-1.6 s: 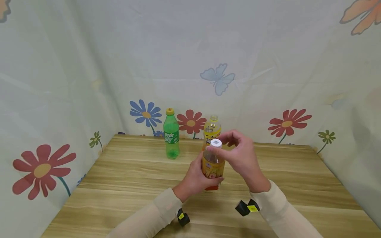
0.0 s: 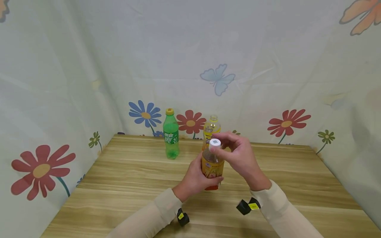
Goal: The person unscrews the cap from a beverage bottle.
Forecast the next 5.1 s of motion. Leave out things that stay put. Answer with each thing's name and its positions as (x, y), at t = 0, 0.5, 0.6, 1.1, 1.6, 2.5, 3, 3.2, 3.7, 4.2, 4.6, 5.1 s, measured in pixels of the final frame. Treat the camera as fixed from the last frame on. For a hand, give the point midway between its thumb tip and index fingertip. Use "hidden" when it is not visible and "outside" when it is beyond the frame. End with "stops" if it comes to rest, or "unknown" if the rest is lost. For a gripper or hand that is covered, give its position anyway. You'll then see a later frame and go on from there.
amber iced tea bottle: (213, 166) (213, 166) (213, 166) (214, 165) (216, 165) (224, 158) (233, 152) (235, 150) (241, 146) (244, 145) stops
white bottle cap: (215, 143) (216, 143) (216, 143) (216, 142) (222, 141) (246, 149) (252, 160) (253, 163) (251, 171) (250, 176) (249, 181) (249, 182)
left hand: (221, 162) (221, 162) (221, 162) (222, 162) (224, 162) (231, 155) (239, 150) (240, 148) (245, 146) (248, 144) stops
right hand: (214, 142) (215, 143) (215, 143) (216, 142) (221, 141) (246, 149) (251, 159) (252, 162) (251, 171) (251, 175) (250, 180) (249, 182)

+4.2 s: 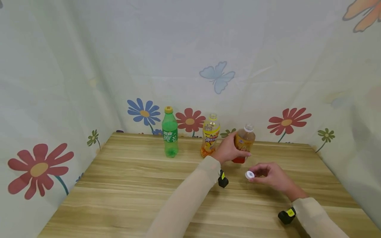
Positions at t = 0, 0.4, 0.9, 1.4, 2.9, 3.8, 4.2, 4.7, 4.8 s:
white bottle cap: (249, 175) (248, 180) (247, 181) stops
left hand: (248, 142) (249, 143) (248, 143) (248, 143) (238, 147) (218, 160) (192, 154) (177, 145) (176, 142)
right hand: (250, 174) (249, 179) (248, 181) (248, 181) (247, 177) (234, 159) (226, 155) (212, 150) (208, 146)

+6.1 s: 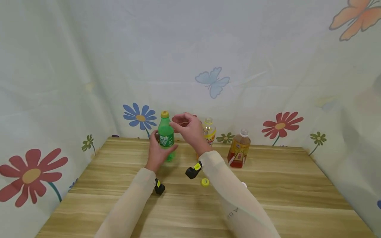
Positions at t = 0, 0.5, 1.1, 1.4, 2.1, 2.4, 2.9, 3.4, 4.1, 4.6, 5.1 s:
green Sprite bottle: (166, 139) (166, 139) (166, 139) (166, 139) (166, 139) (166, 139) (166, 138) (167, 141) (175, 140) (186, 146) (198, 158)
yellow Sprite bottle cap: (165, 114) (165, 114) (165, 114) (165, 113) (165, 113) (165, 113) (166, 114) (166, 114) (176, 113) (188, 117) (201, 127)
left hand: (171, 136) (172, 134) (174, 136) (174, 136) (174, 136) (174, 136) (174, 136) (174, 138) (184, 138) (194, 144) (208, 157)
right hand: (175, 120) (170, 113) (166, 113) (166, 114) (166, 115) (166, 115) (166, 115) (166, 114) (176, 113) (186, 118) (200, 127)

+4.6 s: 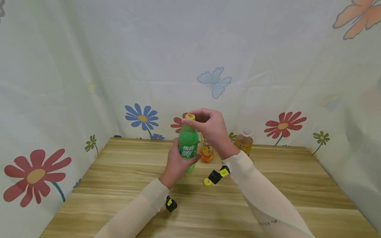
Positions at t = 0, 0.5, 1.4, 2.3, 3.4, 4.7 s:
green Sprite bottle: (188, 147) (200, 158) (213, 174) (213, 175) (212, 172) (211, 171)
yellow Sprite bottle cap: (190, 117) (203, 127) (218, 142) stops
left hand: (196, 145) (210, 158) (224, 175) (224, 176) (223, 175) (221, 173)
right hand: (188, 118) (202, 128) (216, 142) (217, 144) (215, 141) (215, 140)

